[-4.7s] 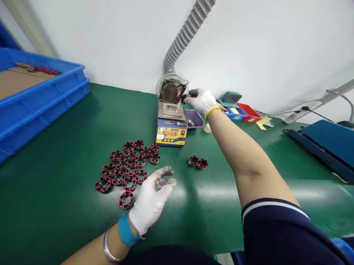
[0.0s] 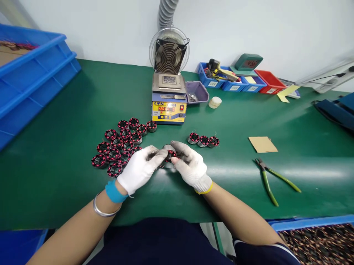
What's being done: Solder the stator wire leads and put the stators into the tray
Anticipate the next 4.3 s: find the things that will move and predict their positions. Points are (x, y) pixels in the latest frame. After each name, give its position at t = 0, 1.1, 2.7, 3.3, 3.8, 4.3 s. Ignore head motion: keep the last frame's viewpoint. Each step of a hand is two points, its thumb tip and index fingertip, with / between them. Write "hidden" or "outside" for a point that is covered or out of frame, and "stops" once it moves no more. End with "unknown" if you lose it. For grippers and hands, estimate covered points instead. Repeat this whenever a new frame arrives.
black stator with red windings: (171, 156) (181, 117) (132, 120) (156, 89) (166, 67) (168, 64)
left hand: (165, 152)/(160, 160) (170, 160)/(163, 169) (142, 134)/(136, 123) (150, 140)/(143, 127) (154, 146)/(145, 128) (158, 149)/(148, 129)
right hand: (171, 158)/(169, 142) (182, 119)/(183, 107) (135, 116)/(136, 100) (156, 92)/(159, 83) (165, 74)/(168, 70) (165, 72)/(169, 65)

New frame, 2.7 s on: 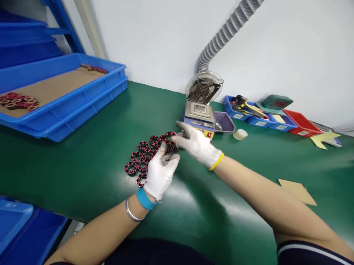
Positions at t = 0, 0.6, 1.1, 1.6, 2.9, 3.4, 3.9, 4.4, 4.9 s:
black stator with red windings: (171, 140) (193, 117) (201, 99) (204, 97) (248, 182) stops
black stator with red windings: hidden hidden hidden hidden (174, 170) (179, 170) (196, 173) (189, 174) (189, 172)
left hand: (178, 154)/(169, 142) (184, 161)/(175, 147) (186, 168)/(180, 149) (187, 171)/(182, 150) (175, 172)/(175, 166) (179, 174)/(178, 174) (194, 183)/(188, 160) (194, 175)/(189, 163) (192, 181)/(189, 160)
right hand: (173, 137)/(174, 123) (191, 119)/(194, 111) (198, 103)/(201, 100) (199, 102)/(203, 97) (254, 180)/(247, 178) (187, 179)/(185, 164) (194, 179)/(193, 162) (186, 187)/(196, 165) (192, 177)/(192, 169)

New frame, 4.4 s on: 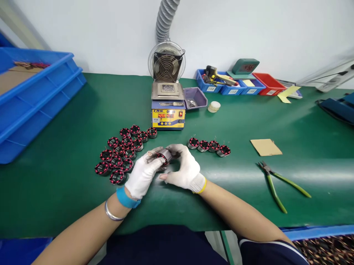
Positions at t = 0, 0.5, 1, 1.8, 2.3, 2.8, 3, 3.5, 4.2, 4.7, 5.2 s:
black stator with red windings: (163, 158) (162, 156) (164, 154) (169, 153) (169, 153) (170, 153) (174, 143) (171, 70) (169, 72) (158, 109) (167, 76)
left hand: (165, 157)/(162, 148) (167, 164)/(161, 144) (159, 161)/(161, 146) (159, 155)/(156, 157) (166, 165)/(161, 169) (163, 162)/(160, 166) (150, 155)/(150, 156) (175, 176)/(172, 172) (174, 175)/(171, 163) (162, 155)/(155, 141) (171, 170)/(165, 150)
right hand: (160, 171)/(168, 147) (162, 160)/(165, 152) (163, 160)/(168, 149) (167, 159)/(171, 147) (168, 160)/(172, 147) (169, 157)/(173, 146) (173, 147)/(178, 136) (171, 77)/(174, 67) (169, 78)/(171, 69) (159, 107)/(163, 103) (166, 85)/(166, 73)

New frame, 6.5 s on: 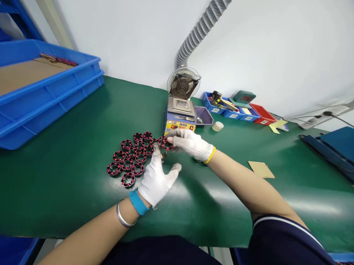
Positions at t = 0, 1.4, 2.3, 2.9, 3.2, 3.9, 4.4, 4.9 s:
black stator with red windings: (168, 143) (182, 96) (192, 154) (197, 157) stops
black stator with red windings: hidden hidden (166, 161) (171, 170) (172, 168) (180, 164) stops
left hand: (177, 165)/(157, 143) (170, 167)/(162, 148) (168, 168)/(164, 163) (176, 174)/(173, 153) (172, 170)/(177, 157) (171, 153)/(170, 160) (171, 156)/(167, 159) (179, 172)/(174, 172)
right hand: (166, 139)/(166, 138) (180, 100)/(182, 94) (195, 154)/(190, 153) (173, 170)/(171, 164) (172, 172)/(173, 164) (180, 169)/(181, 160) (181, 170)/(180, 161) (181, 172)/(182, 160)

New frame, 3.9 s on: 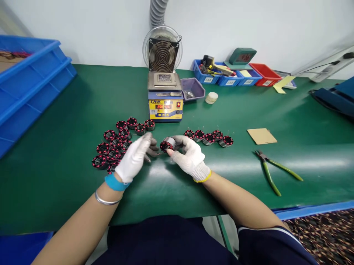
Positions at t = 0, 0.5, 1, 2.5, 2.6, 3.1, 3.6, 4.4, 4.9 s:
black stator with red windings: (168, 145) (167, 146) (168, 146) (164, 63) (162, 60) (142, 120) (142, 133) (165, 76) (163, 64)
left hand: (150, 135)/(155, 143) (149, 138)/(149, 142) (163, 153)/(160, 155) (174, 166)/(174, 159) (172, 163)/(172, 154) (152, 140)/(144, 127) (148, 139)/(149, 129) (164, 150)/(151, 129) (167, 154)/(156, 132)
right hand: (167, 150)/(168, 141) (167, 151)/(168, 142) (167, 153)/(169, 141) (162, 74)/(164, 61) (163, 69)/(166, 60) (140, 118)/(145, 111) (140, 127)/(152, 134) (166, 85)/(162, 67) (166, 71)/(162, 68)

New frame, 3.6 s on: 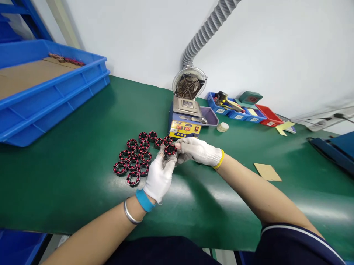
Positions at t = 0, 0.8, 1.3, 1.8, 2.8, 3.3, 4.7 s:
black stator with red windings: (170, 150) (194, 105) (191, 94) (200, 90) (193, 100) (194, 101) (201, 153)
black stator with red windings: (146, 158) (146, 158) (146, 158) (146, 158) (146, 158) (146, 158) (163, 166)
left hand: (174, 157)/(173, 147) (185, 170)/(175, 147) (186, 174)/(179, 150) (187, 175)/(179, 152) (186, 176)/(179, 153) (186, 177)/(180, 154) (166, 166)/(166, 157)
right hand: (173, 145)/(177, 153) (193, 112)/(192, 97) (192, 99)/(188, 96) (197, 98)/(200, 86) (193, 101)/(196, 98) (193, 104)/(195, 99) (170, 183)/(171, 165)

